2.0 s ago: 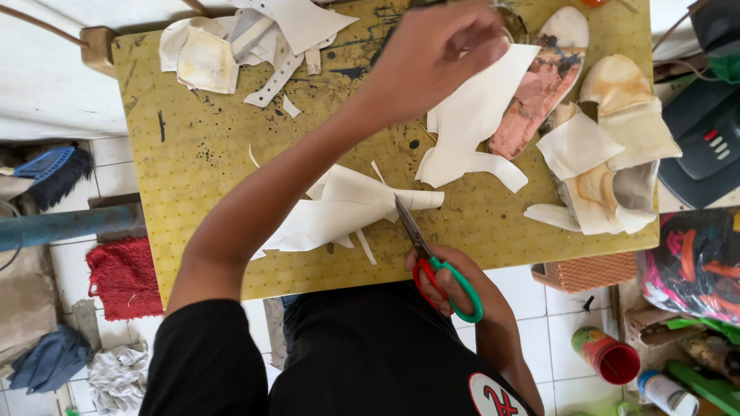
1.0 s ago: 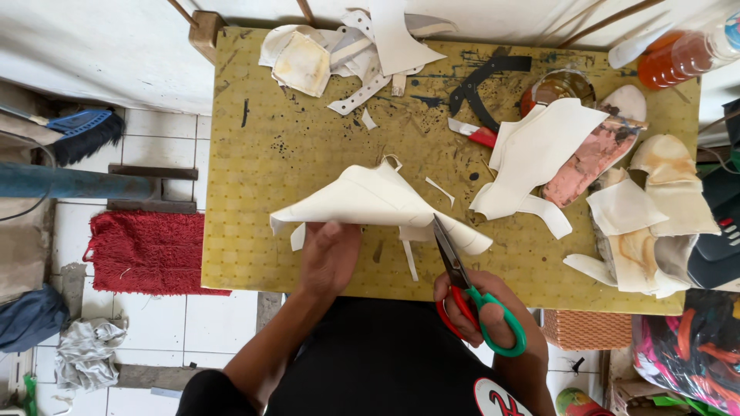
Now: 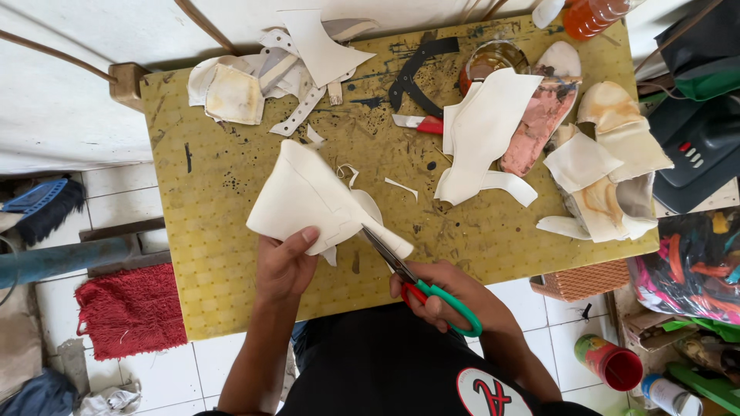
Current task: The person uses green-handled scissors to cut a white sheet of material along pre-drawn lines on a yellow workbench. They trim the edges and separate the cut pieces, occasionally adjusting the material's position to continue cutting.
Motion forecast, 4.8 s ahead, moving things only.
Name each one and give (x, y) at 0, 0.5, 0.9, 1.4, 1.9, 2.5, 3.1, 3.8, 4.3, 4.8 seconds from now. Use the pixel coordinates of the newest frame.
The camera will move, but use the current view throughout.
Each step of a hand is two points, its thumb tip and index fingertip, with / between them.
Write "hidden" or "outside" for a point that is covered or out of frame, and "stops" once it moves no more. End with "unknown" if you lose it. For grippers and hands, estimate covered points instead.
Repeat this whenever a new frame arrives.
green and red handled scissors: (416, 284) (409, 289) (405, 291) (399, 295) (402, 301) (408, 303) (408, 304) (409, 312) (407, 324) (412, 312)
white sheet with drawn lines: (310, 201) (302, 201) (306, 207) (301, 214) (303, 220) (316, 220) (317, 219) (323, 226) (338, 240) (323, 228)
left hand: (314, 238)/(299, 193) (335, 237)/(318, 202) (344, 246)/(324, 217) (341, 256)/(327, 227) (345, 268)/(330, 234) (347, 272)/(337, 226) (355, 268)/(341, 221) (346, 287)/(332, 215) (326, 299)/(351, 238) (337, 280)/(332, 217)
right hand: (431, 315)/(399, 310) (415, 311)/(391, 306) (413, 322)/(384, 305) (406, 333)/(382, 310) (412, 341)/(384, 316) (422, 341)/(386, 317) (424, 341)/(387, 317) (424, 351)/(387, 321) (419, 367)/(389, 330) (423, 354)/(394, 323)

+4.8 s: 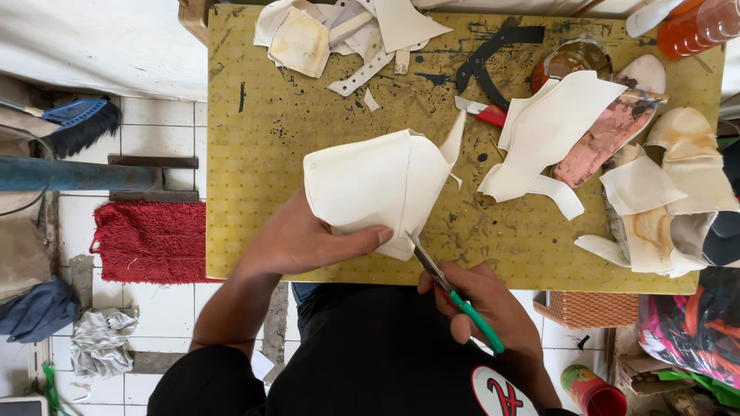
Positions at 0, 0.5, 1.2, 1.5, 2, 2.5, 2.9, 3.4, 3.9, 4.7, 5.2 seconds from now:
green and red handled scissors: (451, 292) (449, 293) (443, 287) (441, 283) (443, 279) (446, 278) (445, 276) (450, 234) (452, 204) (446, 208) (446, 208)
white sheet with drawn lines: (376, 191) (382, 203) (380, 205) (378, 210) (385, 212) (389, 211) (389, 209) (359, 173) (339, 153) (225, 152) (174, 141)
long curved white shoe panel: (552, 131) (552, 131) (552, 131) (552, 131) (552, 131) (552, 131) (552, 131) (552, 131) (552, 131) (497, 128) (261, 235)
jagged white sheet offcut: hidden hidden hidden hidden hidden hidden hidden (410, 199) (386, 186) stops
left hand: (388, 242)/(392, 180) (408, 255)/(406, 200) (412, 264)/(405, 205) (411, 267)/(408, 202) (408, 272)/(407, 209) (411, 274)/(406, 215) (409, 274)/(404, 226) (399, 222)/(384, 167) (351, 213)/(335, 170) (217, 201)/(201, 174) (214, 276)/(262, 235)
right hand: (462, 334)/(423, 301) (465, 337)/(423, 301) (453, 332)/(416, 298) (448, 328)/(408, 289) (451, 322)/(414, 290) (454, 319)/(419, 291) (456, 318)/(419, 289) (429, 258)/(436, 231) (462, 227)/(471, 203) (513, 144)/(505, 116) (291, 240)/(286, 221)

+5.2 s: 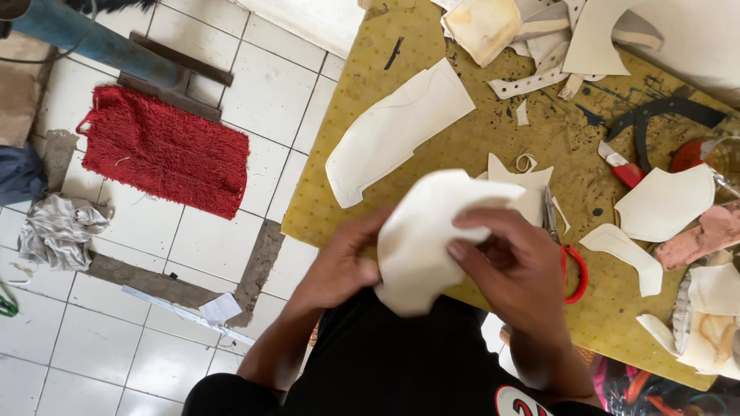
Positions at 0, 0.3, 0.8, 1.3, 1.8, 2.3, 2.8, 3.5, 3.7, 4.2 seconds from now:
long curved white shoe panel: (428, 237) (412, 217) (407, 155) (446, 144) (403, 178) (385, 132) stops
left hand: (386, 272)/(414, 231) (402, 247)/(407, 222) (344, 209)/(343, 172) (385, 227)/(409, 158) (364, 171)/(381, 166) (339, 175)/(325, 150) (335, 175)/(319, 150) (334, 176)/(321, 153) stops
right hand: (455, 252)/(461, 232) (451, 227)/(461, 182) (467, 138)/(469, 121) (437, 225)/(438, 196) (449, 199)/(435, 180) (441, 115)/(445, 97) (446, 85)/(452, 86) stops

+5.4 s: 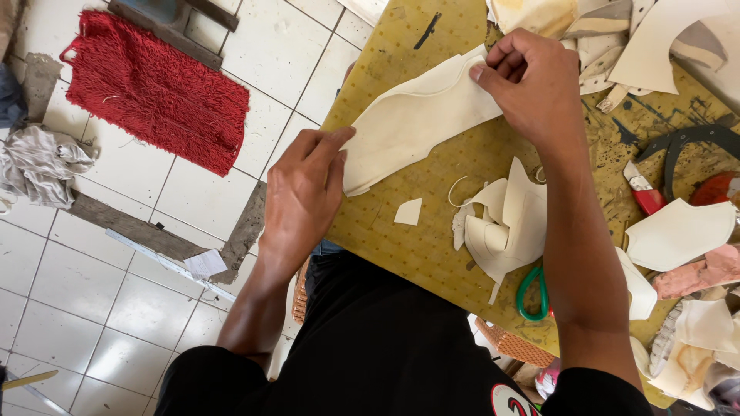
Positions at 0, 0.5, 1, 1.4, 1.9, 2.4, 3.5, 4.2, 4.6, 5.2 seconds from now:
long curved white shoe panel: (416, 125) (422, 123) (424, 122) (422, 123) (420, 127) (418, 128) (422, 124) (394, 140) (404, 152) (482, 273)
left hand: (338, 161)/(352, 137) (356, 167)/(387, 157) (367, 187)/(390, 157) (362, 199)/(376, 171) (352, 205)/(349, 202) (352, 212)/(349, 203) (346, 208)/(362, 187) (369, 136)/(375, 103) (377, 159)/(373, 90) (470, 272)/(444, 152)
right hand: (475, 77)/(488, 79) (475, 80)/(487, 80) (474, 80)/(488, 80) (474, 81)/(488, 80) (474, 82)/(490, 80) (474, 82)/(490, 81) (376, 181)/(374, 174) (399, 131)/(394, 122) (423, 144)/(420, 139) (539, 272)/(543, 256)

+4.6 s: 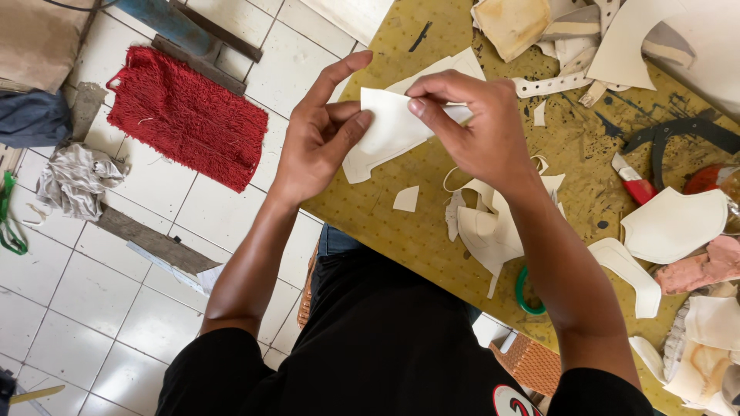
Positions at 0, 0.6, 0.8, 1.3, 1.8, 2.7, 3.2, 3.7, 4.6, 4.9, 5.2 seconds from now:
green and red handled scissors: (532, 284) (532, 284) (532, 284) (532, 284) (532, 284) (532, 284) (532, 284) (532, 284) (603, 289) (593, 257) (591, 257)
white sheet with drawn lines: (387, 148) (387, 148) (387, 148) (387, 148) (387, 148) (387, 148) (387, 148) (441, 93) (500, 255) (503, 246) (548, 243)
long curved white shoe panel: (395, 119) (460, 202) (479, 221) (488, 236) (507, 244) (522, 186) outside (615, 125) stops
left hand: (371, 122)/(367, 62) (443, 189)/(418, 87) (461, 206)/(442, 101) (478, 226)/(455, 119) (510, 244)/(494, 127) (522, 238)/(526, 195) (378, 149)/(377, 122) (412, 130)/(392, 96) (433, 257)/(470, 207) (463, 229)/(481, 175) (499, 281)/(460, 172)
right hand: (411, 108)/(408, 103) (507, 195)/(511, 185) (526, 218)/(533, 211) (530, 240)/(540, 228) (545, 243)/(551, 232) (539, 241)/(528, 248) outside (568, 219)/(580, 205) (567, 320)/(583, 283) (544, 268)/(586, 257) (539, 258)/(580, 257)

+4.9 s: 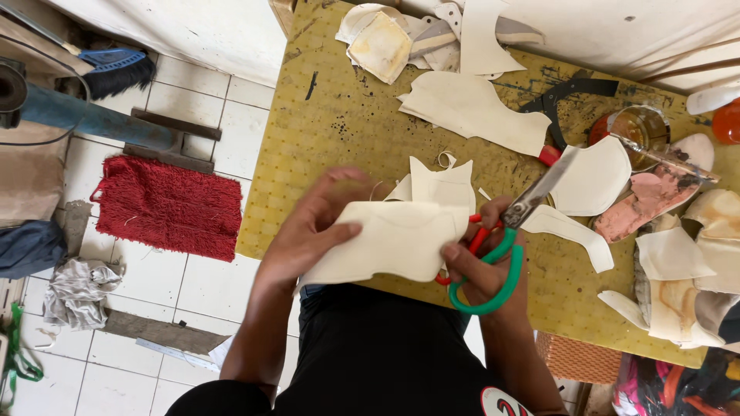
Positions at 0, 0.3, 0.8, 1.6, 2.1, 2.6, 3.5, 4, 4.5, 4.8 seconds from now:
green and red handled scissors: (504, 229) (491, 231) (445, 300) (446, 323) (447, 315) (445, 311) (450, 315) (447, 321) (448, 321) (445, 326)
white sheet with drawn lines: (391, 242) (413, 229) (356, 211) (382, 226) (379, 215) (375, 210) (385, 222) (387, 219) (393, 222) (393, 224)
left hand: (353, 237)/(360, 187) (383, 273)/(343, 189) (380, 246)/(389, 213) (396, 267)/(415, 200) (416, 255)/(392, 179) (417, 253)/(390, 176) (420, 267)/(410, 189) (413, 268)/(412, 181) (418, 270)/(418, 186) (410, 276)/(417, 191)
right hand: (451, 251)/(488, 230) (428, 243)/(466, 232) (440, 346)/(414, 288) (448, 364)/(417, 320) (449, 356)/(416, 308) (446, 354)/(421, 309) (446, 355)/(426, 314) (447, 362)/(424, 321) (449, 365)/(427, 324) (445, 369)/(425, 329)

